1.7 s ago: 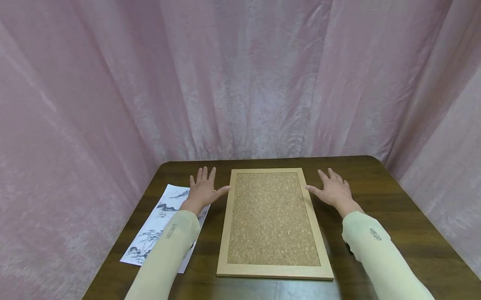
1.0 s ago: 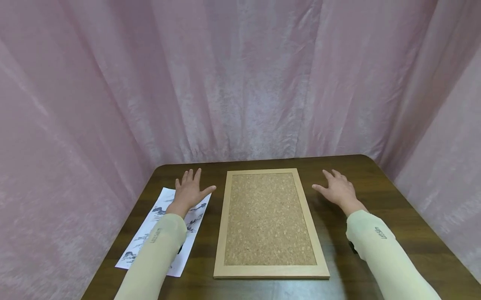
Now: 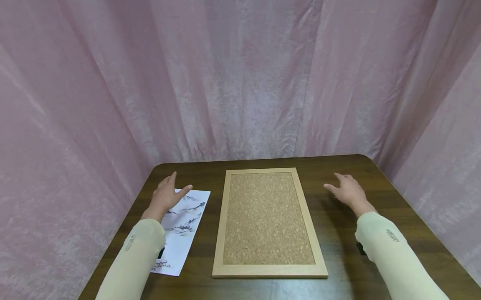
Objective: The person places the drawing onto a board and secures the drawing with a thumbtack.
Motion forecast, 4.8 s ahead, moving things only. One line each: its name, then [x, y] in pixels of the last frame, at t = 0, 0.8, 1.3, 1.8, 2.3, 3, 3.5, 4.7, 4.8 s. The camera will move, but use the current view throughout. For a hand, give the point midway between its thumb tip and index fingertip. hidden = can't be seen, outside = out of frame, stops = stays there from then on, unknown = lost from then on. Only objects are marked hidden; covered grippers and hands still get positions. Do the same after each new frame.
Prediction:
left hand: [181, 178] [164, 186] [157, 192] [150, 201] [144, 209] [142, 216] [143, 219] stops
right hand: [327, 179] [332, 184] [335, 187] [336, 189] [337, 189] [337, 194] [335, 198] stops

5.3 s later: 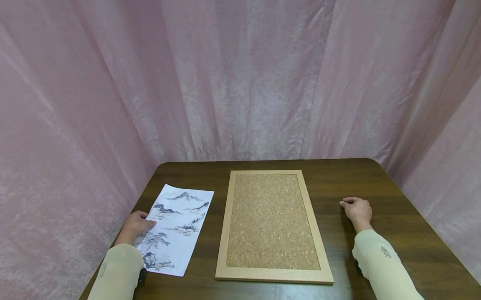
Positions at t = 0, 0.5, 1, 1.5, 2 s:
ink landscape drawing on white paper: [171, 227] [175, 223] [178, 201] [190, 186] [192, 185]
small metal thumbtack: [341, 202] [341, 202] [341, 202] [342, 202] [309, 201]
left hand: [148, 218] [148, 210] [150, 198] [162, 186] [164, 186]
right hand: [340, 201] [340, 201] [340, 202] [340, 202] [308, 201]

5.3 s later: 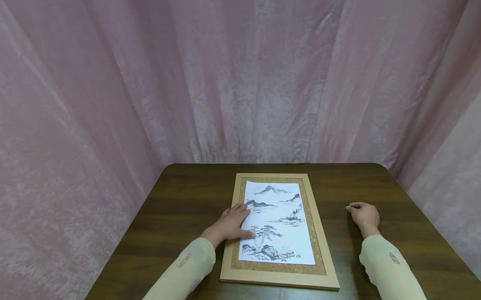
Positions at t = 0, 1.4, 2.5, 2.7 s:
small metal thumbtack: [348, 206] [312, 182] [281, 182] [280, 182]
right hand: [346, 206] [310, 182] [279, 182] [278, 182]

